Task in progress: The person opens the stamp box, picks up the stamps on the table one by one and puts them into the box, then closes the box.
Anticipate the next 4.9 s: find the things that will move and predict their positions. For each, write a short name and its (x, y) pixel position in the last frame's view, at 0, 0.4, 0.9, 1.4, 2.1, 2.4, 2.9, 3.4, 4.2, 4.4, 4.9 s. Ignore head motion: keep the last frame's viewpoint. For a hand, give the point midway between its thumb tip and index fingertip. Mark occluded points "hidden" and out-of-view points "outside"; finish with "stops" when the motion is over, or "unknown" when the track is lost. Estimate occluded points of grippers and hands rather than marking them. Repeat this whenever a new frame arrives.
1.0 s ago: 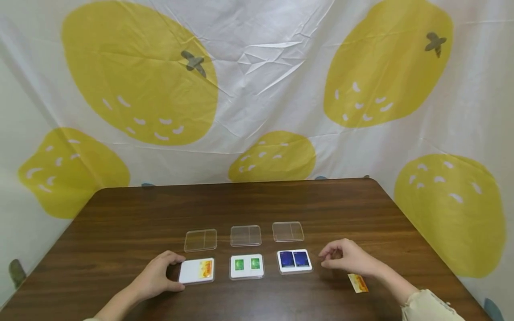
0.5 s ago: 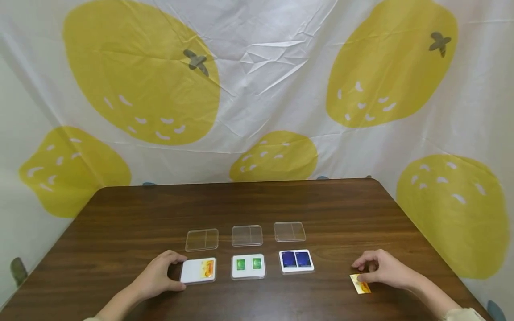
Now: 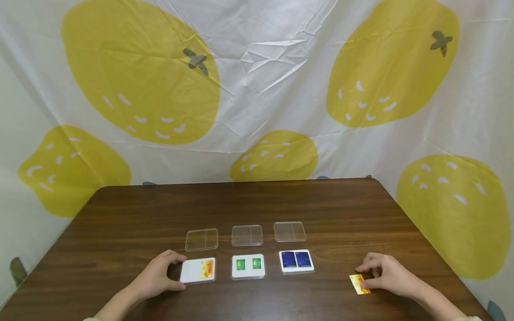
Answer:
yellow and orange stamp: (360, 284) (359, 284) (362, 284) (362, 282) (339, 268) (317, 266) (276, 262) (241, 257) (193, 267) stops
right hand: (354, 272) (354, 273) (360, 272) (361, 266) (341, 255) (319, 252) (281, 248) (250, 245) (206, 253) stops

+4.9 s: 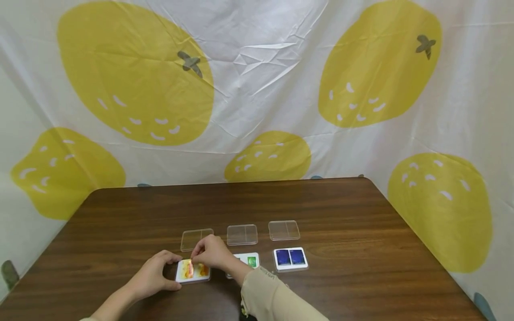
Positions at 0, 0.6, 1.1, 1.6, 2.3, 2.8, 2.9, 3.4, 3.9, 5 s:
clear plastic lid: (196, 239) (196, 239) (196, 239) (196, 239) (198, 242) (201, 240) (201, 240) (198, 263) (193, 269) (193, 271)
right hand: (199, 255) (200, 255) (205, 247) (212, 233) (212, 234) (215, 236) (216, 236) (215, 256) (209, 263) (208, 264)

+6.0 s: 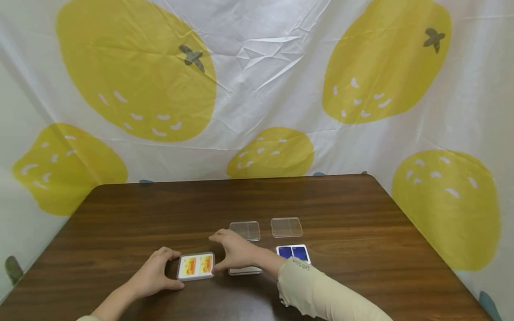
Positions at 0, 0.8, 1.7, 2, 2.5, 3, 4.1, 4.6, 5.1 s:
clear plastic lid: (245, 231) (245, 231) (247, 233) (247, 233) (248, 255) (246, 261) stops
left hand: (191, 264) (232, 252) (237, 258) stops
right hand: (217, 249) (256, 225) (260, 229) (260, 231) (262, 247) (260, 253) stops

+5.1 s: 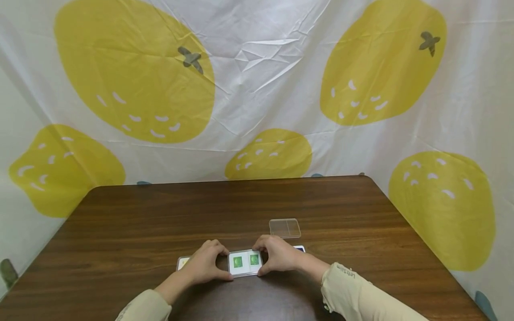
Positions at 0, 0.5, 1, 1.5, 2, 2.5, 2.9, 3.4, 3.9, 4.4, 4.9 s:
clear plastic lid: (285, 228) (285, 228) (285, 228) (285, 228) (286, 228) (285, 229) (286, 230) (294, 235) (294, 255) stops
left hand: (236, 260) (236, 260) (249, 248) (274, 251) (279, 254) stops
right hand: (258, 257) (258, 256) (268, 239) (294, 222) (295, 223) (294, 226) (296, 227) (305, 233) (304, 248) stops

